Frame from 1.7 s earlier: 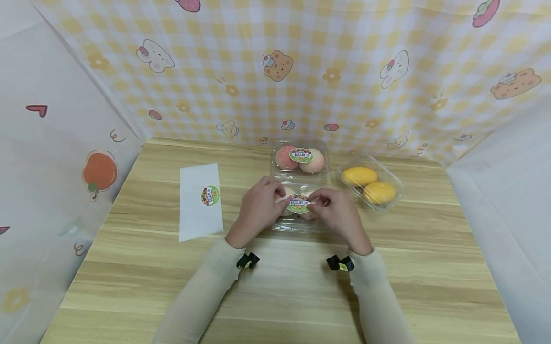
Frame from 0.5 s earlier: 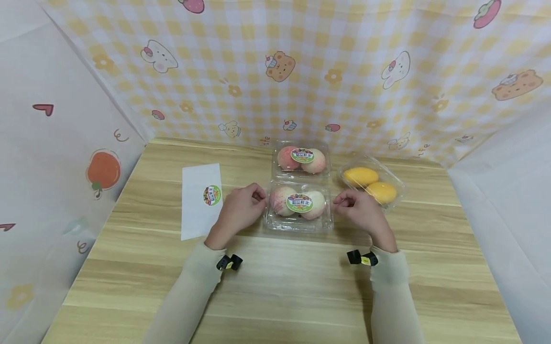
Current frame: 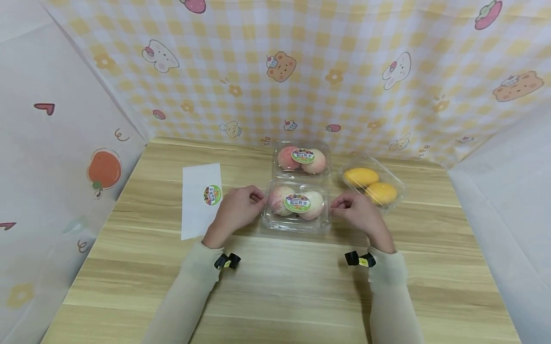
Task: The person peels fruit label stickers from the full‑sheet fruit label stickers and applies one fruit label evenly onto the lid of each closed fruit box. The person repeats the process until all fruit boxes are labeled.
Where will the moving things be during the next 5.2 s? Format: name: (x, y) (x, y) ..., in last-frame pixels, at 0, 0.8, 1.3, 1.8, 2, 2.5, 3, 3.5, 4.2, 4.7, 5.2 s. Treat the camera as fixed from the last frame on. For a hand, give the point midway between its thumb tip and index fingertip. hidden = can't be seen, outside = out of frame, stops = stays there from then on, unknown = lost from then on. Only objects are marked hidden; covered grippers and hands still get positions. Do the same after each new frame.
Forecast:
clear plastic box of pale peaches: (296, 205) (268, 204) (259, 202) (248, 197) (245, 196) (240, 193) (239, 192) (240, 189) (239, 180) (237, 176) (235, 171)
left hand: (261, 201) (233, 190) (223, 187) (212, 185) (207, 186) (200, 187) (200, 189) (201, 188) (206, 187) (214, 191) (214, 187)
right hand: (329, 210) (300, 219) (288, 216) (279, 208) (275, 206) (272, 199) (263, 205) (262, 199) (266, 186) (266, 180) (266, 177)

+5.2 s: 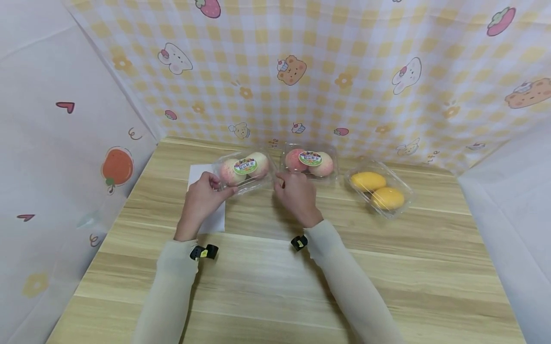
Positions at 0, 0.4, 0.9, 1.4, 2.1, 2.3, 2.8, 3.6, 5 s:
clear plastic box of mangoes: (379, 189) (379, 189) (379, 189) (379, 189) (379, 189) (379, 189) (379, 189) (379, 189) (369, 211)
left hand: (223, 186) (225, 182) (207, 186) (200, 194) (199, 186) (210, 181) (284, 187) (327, 197) (334, 200)
right hand: (273, 178) (272, 178) (273, 180) (285, 191) (361, 183) (379, 185) (413, 193) (413, 201) (402, 215)

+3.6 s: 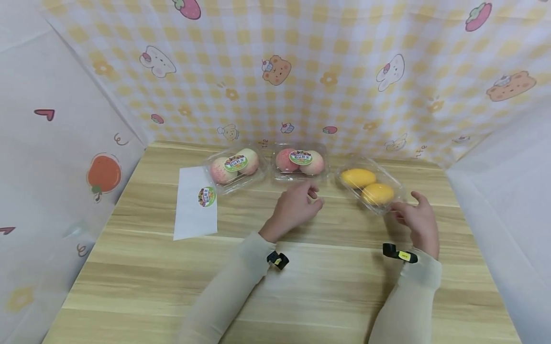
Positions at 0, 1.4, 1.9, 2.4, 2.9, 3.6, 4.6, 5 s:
clear plastic box of mangoes: (368, 186) (359, 208) (353, 213) (338, 214) (324, 212) (306, 211) (296, 211) (296, 211)
left hand: (318, 196) (324, 199) (319, 205) (305, 205) (291, 204) (272, 205) (262, 206) (261, 206)
right hand: (402, 197) (392, 210) (385, 211) (370, 207) (355, 204) (336, 202) (327, 201) (328, 201)

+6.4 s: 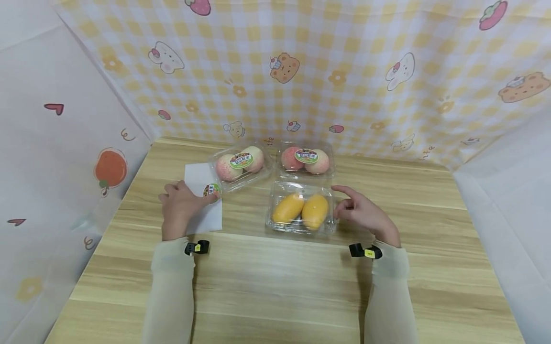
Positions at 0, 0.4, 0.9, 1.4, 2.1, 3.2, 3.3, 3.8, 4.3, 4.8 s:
white sticker backing sheet: (202, 198) (200, 197) (195, 193) (190, 188) (186, 182) (251, 193) (255, 194) (268, 196) (277, 204) (277, 203)
oval fruit label sticker: (212, 192) (211, 193) (204, 191) (199, 187) (198, 172) (263, 181) (267, 183) (281, 188) (293, 197) (295, 199)
left hand: (195, 192) (194, 195) (180, 192) (182, 191) (184, 177) (249, 185) (253, 187) (266, 192) (277, 197) (279, 201)
right hand: (333, 200) (333, 201) (333, 200) (333, 201) (333, 201) (334, 200) (336, 198) (322, 185) (296, 191) (296, 191)

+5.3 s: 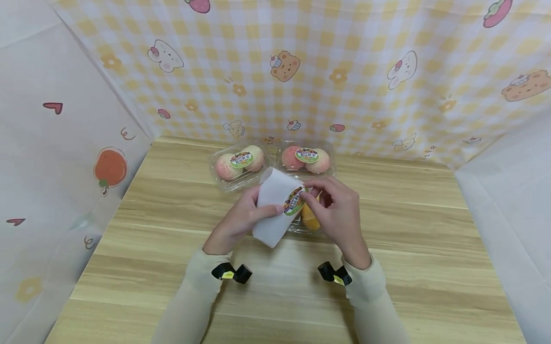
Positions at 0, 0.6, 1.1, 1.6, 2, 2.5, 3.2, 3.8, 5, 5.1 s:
white sticker backing sheet: (277, 204) (280, 206) (278, 202) (277, 198) (273, 194) (266, 191) (262, 188) (250, 184) (186, 181) (185, 182)
oval fruit label sticker: (294, 201) (295, 204) (292, 204) (290, 204) (288, 201) (291, 191) (292, 189) (294, 188) (299, 187) (299, 187)
left hand: (280, 201) (281, 201) (276, 195) (273, 192) (269, 190) (263, 187) (256, 185) (242, 179) (180, 171) (180, 173)

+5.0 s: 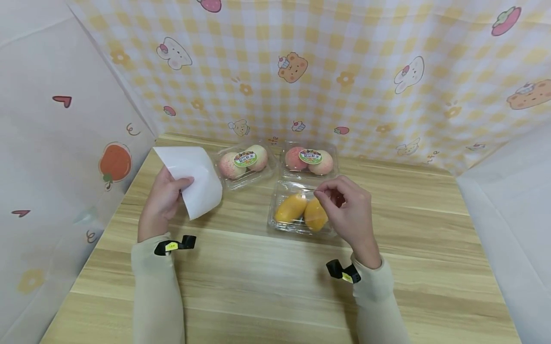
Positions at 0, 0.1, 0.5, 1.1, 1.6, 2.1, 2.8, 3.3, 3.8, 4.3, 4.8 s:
white sticker backing sheet: (193, 179) (192, 180) (194, 186) (194, 192) stops
left hand: (185, 168) (185, 170) (186, 178) (178, 183) (166, 182) (164, 181) (186, 166) (264, 182) (291, 192) stops

